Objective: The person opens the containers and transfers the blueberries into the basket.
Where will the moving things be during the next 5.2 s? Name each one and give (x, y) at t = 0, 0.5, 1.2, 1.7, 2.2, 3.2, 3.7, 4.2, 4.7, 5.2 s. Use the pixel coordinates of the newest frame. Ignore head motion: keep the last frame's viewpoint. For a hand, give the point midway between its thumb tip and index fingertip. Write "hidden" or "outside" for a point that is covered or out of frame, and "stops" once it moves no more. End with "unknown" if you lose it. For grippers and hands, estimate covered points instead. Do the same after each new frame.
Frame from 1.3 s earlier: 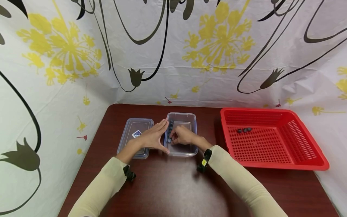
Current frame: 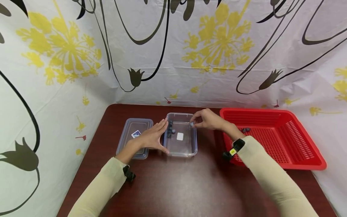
blueberry: (192, 124) (224, 116) (254, 123) (253, 130) stops
right hand: (195, 125) (227, 117) (256, 125) (256, 131) (259, 127) (207, 117) (184, 127) (176, 134) stops

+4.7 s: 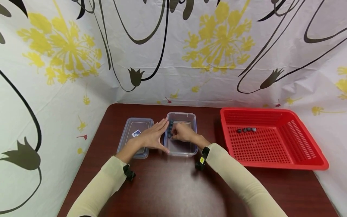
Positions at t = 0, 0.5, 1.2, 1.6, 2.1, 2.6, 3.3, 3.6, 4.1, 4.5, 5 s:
blueberry: (170, 136) (172, 135) (191, 123) (218, 120) (244, 122) (250, 133) stops
right hand: (174, 137) (175, 135) (196, 124) (221, 121) (248, 124) (254, 135) (250, 125) (235, 120) (201, 122) (184, 126) (178, 129)

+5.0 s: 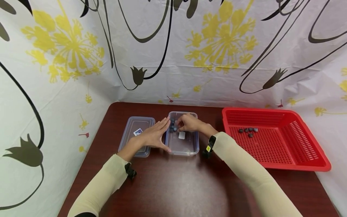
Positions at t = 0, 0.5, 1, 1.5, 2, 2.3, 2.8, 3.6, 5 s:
blueberry: (175, 129) (175, 129) (176, 128) (186, 124) (206, 120) (223, 119) (246, 122) (257, 132) hidden
right hand: (180, 128) (179, 130) (179, 128) (189, 125) (210, 122) (227, 121) (250, 123) (261, 134) (197, 119)

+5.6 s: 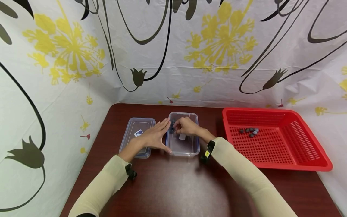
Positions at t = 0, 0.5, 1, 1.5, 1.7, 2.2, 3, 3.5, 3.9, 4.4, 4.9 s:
blueberry: (172, 131) (172, 131) (174, 131) (182, 124) (191, 120) (218, 117) (247, 130) (246, 133) stops
right hand: (178, 130) (175, 133) (176, 131) (186, 125) (193, 121) (222, 118) (251, 132) (250, 134) (247, 124) (217, 119) (192, 122)

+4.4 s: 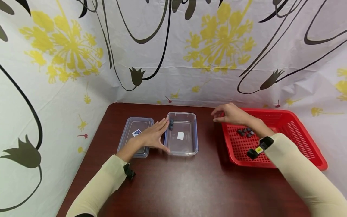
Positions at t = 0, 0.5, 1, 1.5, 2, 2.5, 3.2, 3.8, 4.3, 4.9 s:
blueberry: (171, 128) (171, 128) (171, 128) (171, 128) (172, 128) (176, 125) (203, 119) (233, 117) (248, 124) (249, 130)
right hand: (216, 119) (190, 122) (179, 125) (177, 128) (174, 129) (179, 126) (207, 121) (237, 119) (252, 127) (253, 131)

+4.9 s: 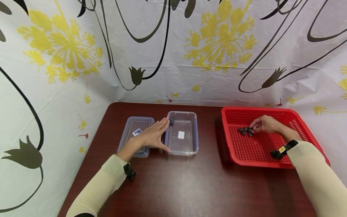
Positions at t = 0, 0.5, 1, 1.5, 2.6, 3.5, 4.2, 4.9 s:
blueberry: (171, 124) (171, 124) (171, 124) (171, 124) (172, 125) (177, 122) (204, 120) (235, 118)
right hand: (255, 131) (242, 118) (209, 117) (185, 119) (176, 125) (182, 122) (208, 121) (239, 120)

